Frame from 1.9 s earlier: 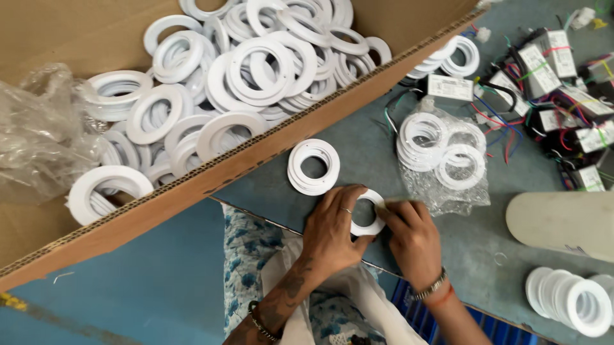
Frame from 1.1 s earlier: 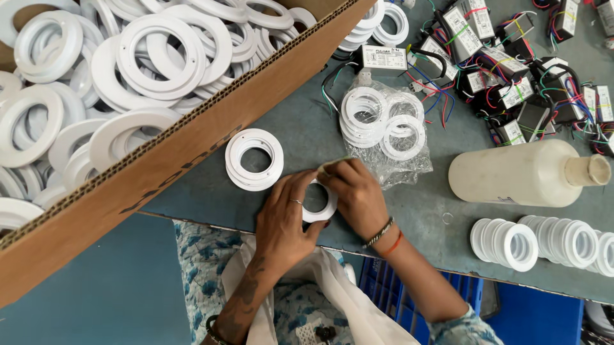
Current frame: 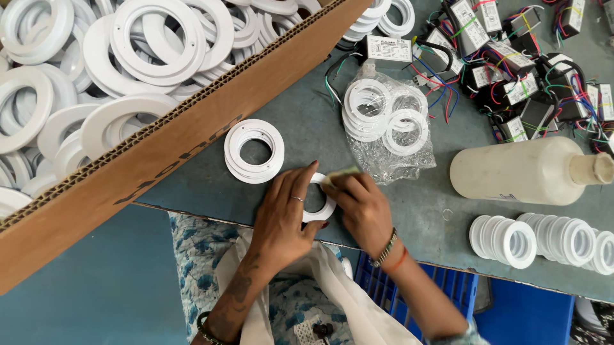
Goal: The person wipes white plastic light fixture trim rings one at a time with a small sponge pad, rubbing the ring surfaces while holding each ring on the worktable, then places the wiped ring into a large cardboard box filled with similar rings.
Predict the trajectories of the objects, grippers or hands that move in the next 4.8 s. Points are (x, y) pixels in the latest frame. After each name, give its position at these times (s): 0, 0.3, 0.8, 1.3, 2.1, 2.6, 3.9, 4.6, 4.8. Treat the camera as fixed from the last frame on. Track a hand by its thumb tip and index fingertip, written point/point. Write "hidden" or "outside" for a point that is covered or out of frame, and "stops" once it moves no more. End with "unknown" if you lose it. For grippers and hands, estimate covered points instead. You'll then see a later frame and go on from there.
yellow-green sponge pad: (341, 175) (345, 185) (345, 185) (346, 183) (348, 168) (341, 201) (343, 204) (343, 220) (361, 213)
left hand: (323, 223)/(314, 161) (321, 224)/(315, 163) (322, 223)/(314, 163) (322, 223)/(314, 164) (316, 226)/(317, 163) (319, 221)/(298, 170) (322, 231)/(305, 178) (322, 225)/(302, 186) (326, 243)/(308, 180)
right hand: (343, 207)/(325, 185) (348, 216)/(330, 197) (345, 214)/(329, 193) (345, 213)/(329, 193) (354, 184)/(339, 167) (344, 229)/(328, 208) (344, 229)/(329, 211) (343, 240)/(328, 222) (374, 235)/(351, 213)

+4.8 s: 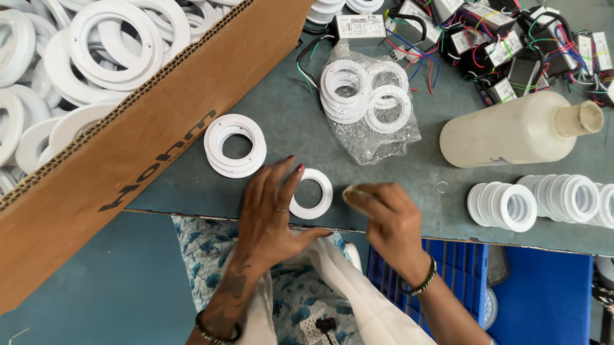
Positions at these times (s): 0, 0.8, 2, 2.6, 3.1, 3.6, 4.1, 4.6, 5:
white plastic trim ring: (308, 194) (309, 195) (307, 193) (314, 191) (312, 188) (307, 182) (309, 187) (307, 180) (290, 170)
yellow-green sponge pad: (355, 196) (342, 187) (340, 195) (342, 171) (355, 205) (338, 168) (344, 176) (372, 209) (325, 187)
left hand: (324, 230)/(295, 168) (314, 221)/(297, 162) (309, 220)/(306, 154) (321, 216)/(300, 160) (327, 225)/(306, 155) (324, 219)/(312, 143) (317, 213)/(308, 151) (322, 203)/(295, 160) (312, 189)/(259, 169)
right hand: (371, 216)/(344, 197) (343, 217)/(327, 194) (354, 217)/(329, 199) (349, 201)/(326, 179) (376, 224)/(346, 200) (353, 190)/(332, 170) (345, 207)/(326, 184) (378, 217)/(356, 198) (346, 176)/(349, 157)

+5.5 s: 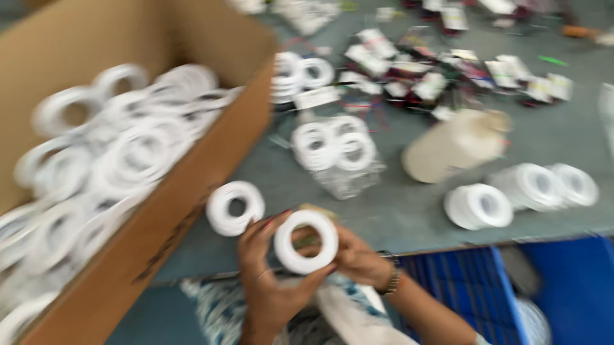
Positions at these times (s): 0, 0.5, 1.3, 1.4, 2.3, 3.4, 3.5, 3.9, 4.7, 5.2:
white plastic trim ring: (306, 241) (305, 259) (491, 212) (488, 212) (490, 209) (493, 205) stops
white plastic trim ring: (354, 151) (354, 151) (354, 151) (354, 151) (354, 151) (355, 155) (357, 165) (352, 203) (292, 241) (275, 243)
yellow-green sponge pad: (315, 222) (315, 222) (301, 238) (300, 239) (306, 238) (312, 232) (313, 232) (311, 231) (309, 226) (316, 233)
left hand: (328, 266)/(287, 222) (286, 240)/(298, 220) (295, 251)/(281, 217) (295, 253)/(284, 219) (299, 253)/(285, 226) (305, 242)/(299, 226) (304, 242)/(299, 227) (317, 246)/(299, 213) (311, 259)/(270, 222) (294, 260)/(253, 227)
right hand: (346, 254)/(307, 221) (345, 268)/(305, 234) (473, 232)/(488, 192) (471, 234)/(485, 193) (474, 232)/(484, 182) (353, 181)/(350, 170) (349, 186)/(349, 179) (367, 196)/(349, 179) (321, 209)/(311, 189) (314, 231)/(318, 217)

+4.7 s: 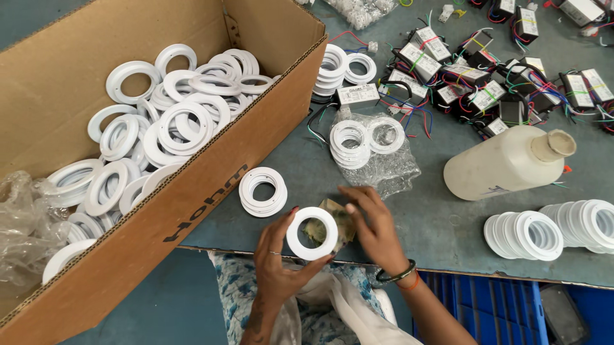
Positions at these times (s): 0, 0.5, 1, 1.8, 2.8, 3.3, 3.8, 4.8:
white plastic trim ring: (312, 233) (295, 233) (323, 226) (328, 232) stops
yellow-green sponge pad: (332, 222) (338, 231) (364, 218) (351, 237) (351, 234) (351, 233) (349, 225) (351, 221)
left hand: (329, 255)/(294, 211) (312, 253)/(278, 213) (332, 249)/(317, 200) (336, 255)/(322, 205) (336, 256)/(322, 211) (332, 256)/(323, 204) (340, 256)/(319, 198) (337, 261)/(322, 202)
right hand: (347, 208)/(340, 186) (336, 228)/(343, 215) (372, 226)/(360, 203) (356, 258)/(342, 235) (356, 256)/(340, 236) (359, 254)/(342, 236) (355, 249)/(339, 229) (358, 248)/(340, 230)

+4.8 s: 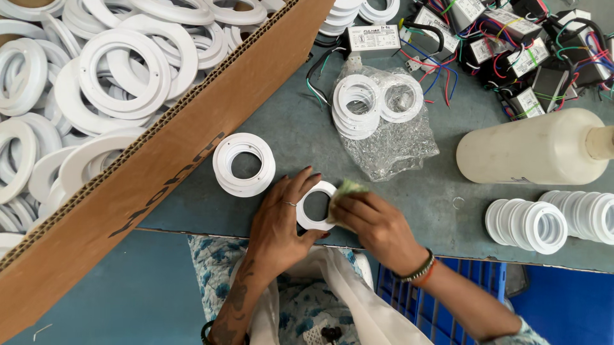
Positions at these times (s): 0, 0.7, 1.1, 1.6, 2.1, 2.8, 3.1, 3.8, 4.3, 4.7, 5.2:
yellow-green sponge pad: (345, 196) (340, 190) (349, 197) (334, 174) (335, 175) (336, 177) (344, 194) (330, 181) (341, 193) (339, 188) (330, 176)
left hand: (325, 235)/(314, 172) (322, 234)/(314, 169) (317, 230)/(313, 172) (331, 220)/(308, 173) (328, 220)/(307, 172) (316, 221)/(310, 162) (325, 235)/(308, 169) (316, 231)/(307, 165) (325, 227)/(298, 172) (318, 227)/(292, 174) (317, 228)/(298, 174)
right hand: (350, 225)/(332, 205) (346, 216)/(328, 200) (352, 221)/(335, 201) (338, 204)/(323, 186) (349, 201)/(328, 185) (351, 203)/(328, 182) (343, 223)/(329, 203) (336, 210)/(320, 196) (346, 219)/(329, 200) (347, 213)/(325, 198) (340, 202)/(319, 189)

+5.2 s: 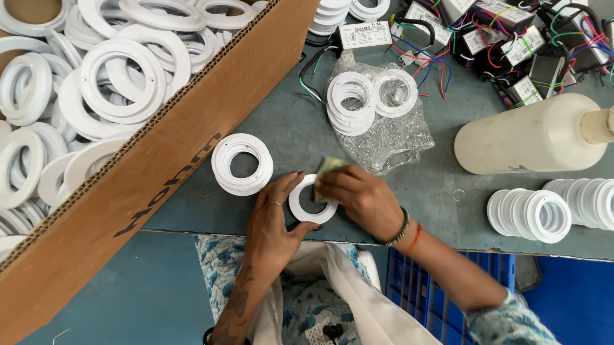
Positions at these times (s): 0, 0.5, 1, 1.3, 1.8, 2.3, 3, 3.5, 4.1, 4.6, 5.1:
white plastic trim ring: (313, 199) (313, 201) (313, 200) (318, 199) (327, 210) (328, 201) (324, 196) (322, 197) (323, 195) stops
yellow-green sponge pad: (329, 173) (328, 174) (330, 174) (340, 179) (332, 180) (357, 197) (337, 172) (342, 176) (350, 187) (340, 171) (347, 177)
left hand: (319, 226)/(297, 173) (317, 229)/(299, 175) (317, 228)/(299, 167) (318, 226)/(293, 163) (333, 239)/(302, 172) (311, 232)/(305, 176) (331, 222)/(308, 176) (331, 222)/(306, 176) (330, 220)/(306, 175) (330, 217)/(307, 169) (334, 217)/(311, 169)
right hand: (340, 199)/(318, 187) (339, 201)/(320, 189) (338, 201)/(319, 187) (347, 205)/(328, 186) (335, 208)/(320, 187) (368, 220)/(345, 196) (347, 201)/(327, 182) (349, 205)/(332, 188) (359, 211)/(341, 196) (351, 200)/(332, 187) (360, 202)/(337, 191)

